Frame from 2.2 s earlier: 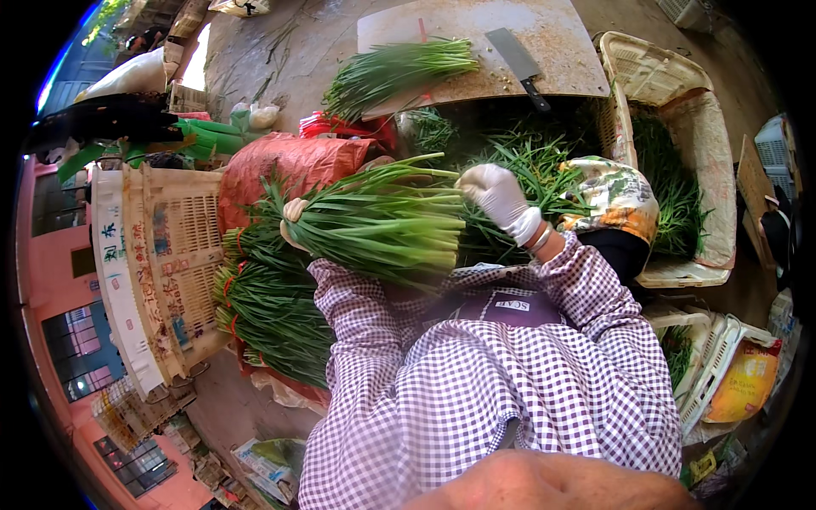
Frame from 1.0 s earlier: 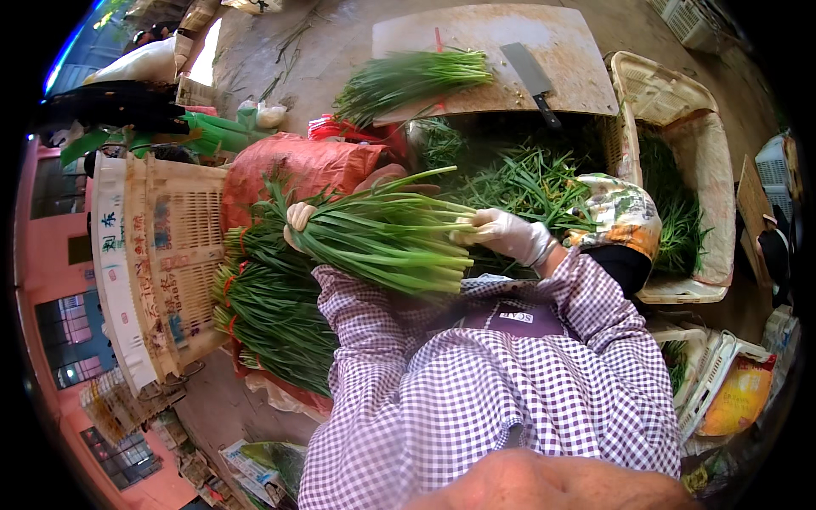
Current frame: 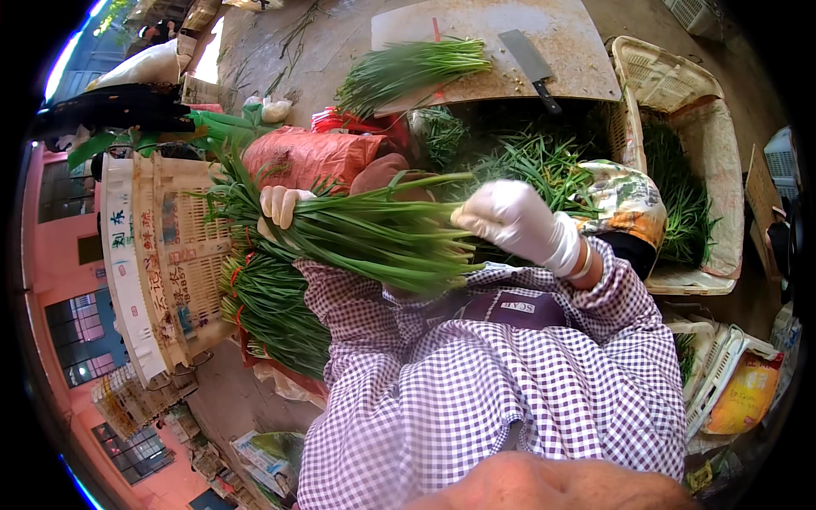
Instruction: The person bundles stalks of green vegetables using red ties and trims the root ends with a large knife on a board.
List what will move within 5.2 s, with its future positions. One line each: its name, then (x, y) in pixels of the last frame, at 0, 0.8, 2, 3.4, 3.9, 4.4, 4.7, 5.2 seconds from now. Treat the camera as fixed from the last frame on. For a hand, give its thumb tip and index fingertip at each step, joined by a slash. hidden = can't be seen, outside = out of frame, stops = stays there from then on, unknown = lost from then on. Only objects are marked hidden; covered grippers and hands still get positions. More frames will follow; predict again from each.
left hand: (260, 225)/(269, 218) (250, 229)/(255, 219) (250, 229)/(253, 225) (258, 222)/(260, 218) (261, 225)/(262, 221) (261, 231)/(263, 226) (260, 236)/(261, 230) (263, 226)/(266, 220)
right hand: (463, 223)/(461, 212) (430, 232)/(426, 218) (559, 182)/(562, 178) (528, 198)/(524, 183) (435, 267)/(411, 245) (418, 261)/(411, 231) (428, 227)/(421, 204) (417, 215)/(414, 200)

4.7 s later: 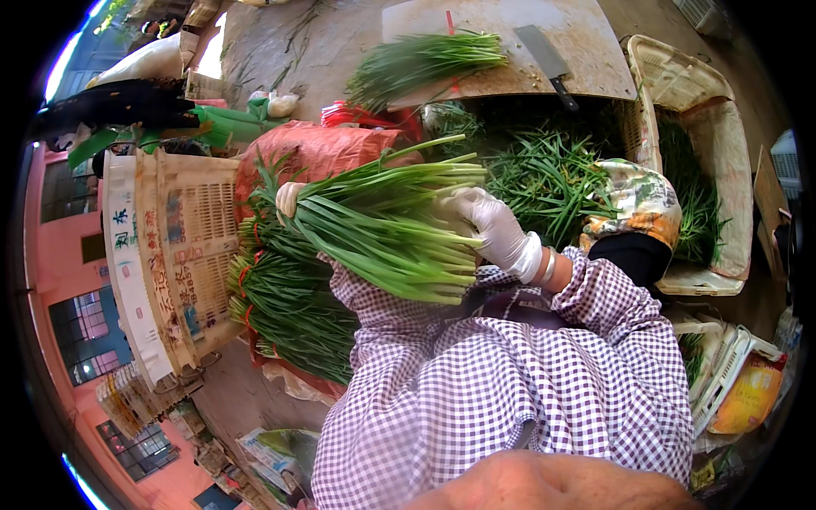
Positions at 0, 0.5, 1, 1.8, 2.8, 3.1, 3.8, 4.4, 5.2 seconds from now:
bunch of green stalks: (370, 226) (382, 227) (378, 227) (358, 227) (523, 113) (553, 104) (555, 87) (567, 103) (535, 50)
left hand: (273, 236)/(275, 231) (276, 226)/(279, 220) (278, 223)/(282, 217) (280, 200)/(283, 202) (531, 36)/(535, 47) (513, 27)/(487, 12) (557, 150)/(563, 145) (578, 153)/(586, 157) (546, 111)/(580, 97)
right hand: (450, 226)/(443, 203) (438, 214)/(435, 198) (483, 197)/(478, 200) (443, 253)/(407, 226) (534, 138)/(513, 128) (560, 135)/(530, 123) (553, 100)/(547, 103) (561, 181)/(576, 158) (592, 165)/(614, 112)

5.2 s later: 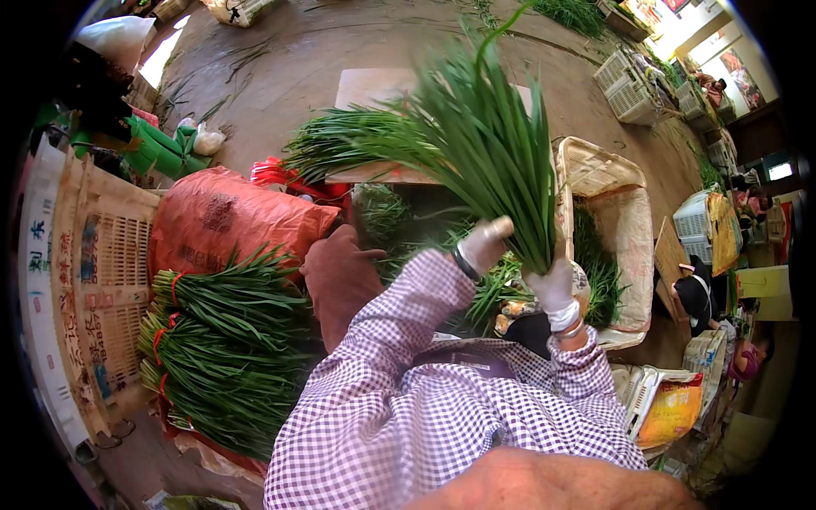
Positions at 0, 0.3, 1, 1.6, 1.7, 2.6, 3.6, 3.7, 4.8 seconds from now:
bunch of green stalks: (500, 159) (363, 106) (371, 129) (387, 129) (382, 132) (363, 135) (369, 136) (368, 136) (364, 143)
left hand: (505, 221)/(527, 206) (271, 87)/(292, 69) (421, 155)/(423, 116) (407, 167)/(413, 116) (407, 169)/(413, 119) (404, 167)/(408, 122) (405, 165)/(406, 123) stops
right hand: (526, 262)/(553, 220) (464, 161)/(465, 117) (438, 150)/(421, 122) (454, 125)/(460, 119) (450, 128)/(466, 114) (421, 143)/(417, 132) (432, 138)/(437, 120) (423, 142)/(430, 117) (399, 187)/(400, 183)

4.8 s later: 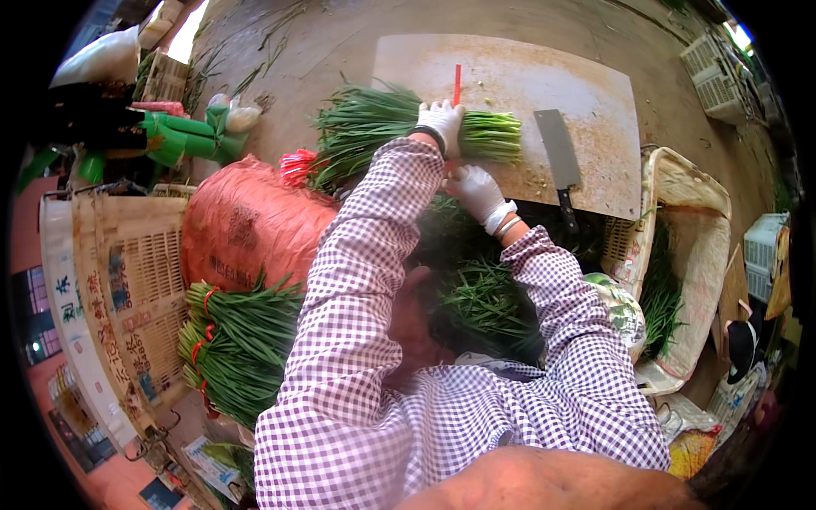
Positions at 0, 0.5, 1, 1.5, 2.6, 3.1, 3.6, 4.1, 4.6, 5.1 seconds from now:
bunch of green stalks: (408, 130) (407, 123) (401, 129) (405, 137) (409, 118) (402, 119) (403, 120) (395, 117) (406, 131) (401, 128)
red tie: (456, 87) (455, 88) (452, 91) (461, 101) (459, 118) (453, 117) (468, 106) (463, 112) (457, 119) (453, 138)
left hand: (456, 155)/(458, 111) (455, 164)/(462, 108) (468, 150)/(458, 120) (469, 152)/(451, 116) (465, 97)/(462, 95) (458, 91)/(454, 84) (465, 117)/(465, 109) (483, 90)/(474, 84) (474, 149)/(456, 138) (447, 117)/(439, 118)
right hand: (449, 189)/(451, 184) (472, 152)/(466, 145) (455, 88)/(464, 78) (463, 99)/(468, 94) (464, 106)/(464, 97) (468, 106)/(468, 104) (460, 139)/(458, 133) (453, 125)/(453, 120) (458, 125)/(459, 123) (459, 139)/(458, 132)

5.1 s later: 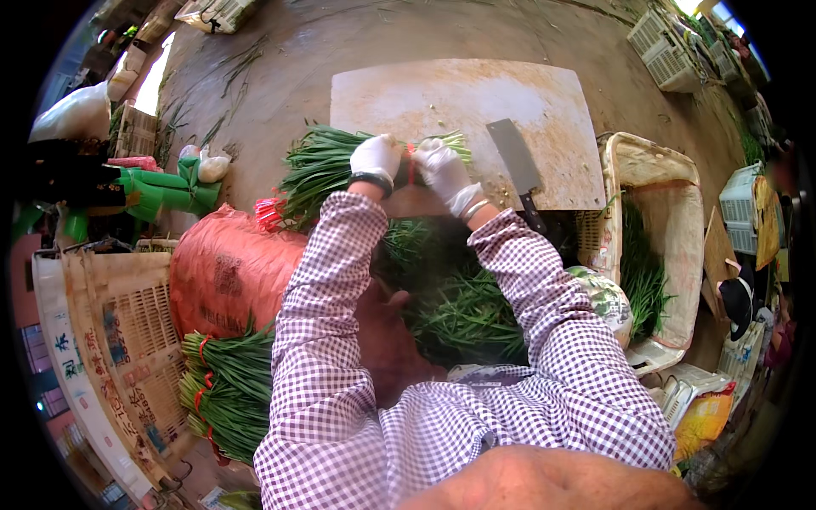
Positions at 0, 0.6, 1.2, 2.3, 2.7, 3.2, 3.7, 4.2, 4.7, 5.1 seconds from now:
bunch of green stalks: (361, 163) (378, 163) (379, 160) (385, 180) (384, 181) (383, 180) (384, 179) (384, 186) (453, 253) (485, 311)
red tie: (411, 164) hidden hidden hidden hidden hidden hidden hidden (461, 243) (503, 285)
black-handled cleaver: (516, 162) (516, 162) (516, 162) (507, 158) (490, 176) (479, 164) (474, 155) (511, 162) (538, 160) (543, 165)
left hand: (402, 146)/(394, 147) (425, 178)/(426, 129) (432, 182)/(426, 134) (458, 180)/(444, 156) (454, 181)/(441, 154) (453, 180)/(442, 154) (452, 180)/(442, 155) (433, 204)/(416, 145) (469, 239)/(486, 193) (488, 269)/(507, 259)
right hand: (416, 165)/(414, 158) (460, 191)/(463, 188) (448, 177)/(465, 171) (511, 209)/(521, 199) (499, 229)/(508, 225) (496, 207)/(495, 207) (482, 186)/(480, 186) (509, 209)/(518, 204) (535, 195)/(544, 186) (542, 237)/(547, 202)

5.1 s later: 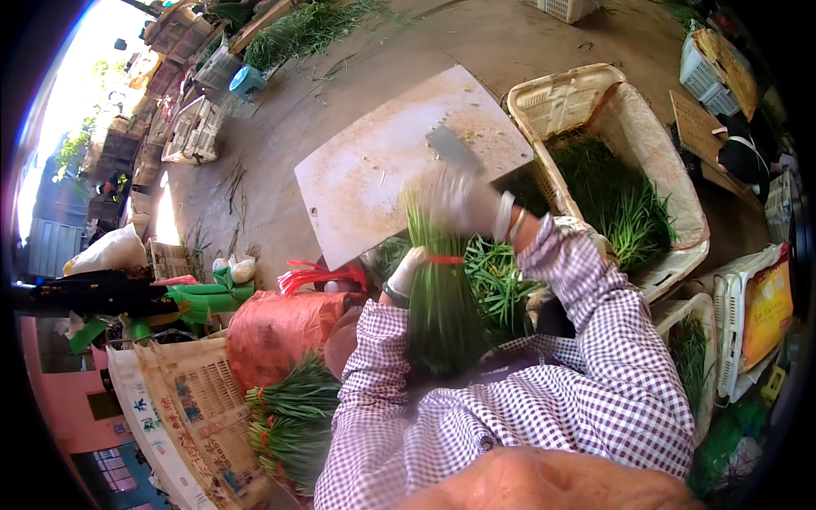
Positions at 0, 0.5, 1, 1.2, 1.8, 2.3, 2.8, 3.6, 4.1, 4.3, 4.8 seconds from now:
bunch of green stalks: (440, 286) (453, 305) (466, 312) (467, 316) (464, 312) (461, 314) (464, 315) (443, 316) (453, 317) stops
red tie: (445, 260) (460, 284) (476, 288) (475, 295) (470, 288) (466, 293) (471, 294) (439, 298) (453, 299) stops
left hand: (419, 251)/(445, 240) (440, 271)/(462, 269) (461, 281)/(471, 263) (461, 289)/(475, 270) (454, 278)/(465, 266) (450, 284)/(465, 268) (456, 286)/(472, 270) (409, 292)/(441, 267) (430, 294)/(454, 257) (430, 291)/(457, 260) (429, 301)/(454, 264)
right hand: (435, 207)/(420, 182) (462, 176)/(464, 171) (470, 222)/(473, 215) (495, 172)/(500, 168) (486, 273)/(491, 268) (516, 230)/(515, 218) (480, 257)/(482, 253) (524, 252)/(525, 242) (487, 248)/(489, 232) (489, 238)/(493, 231) (516, 207)/(515, 193)

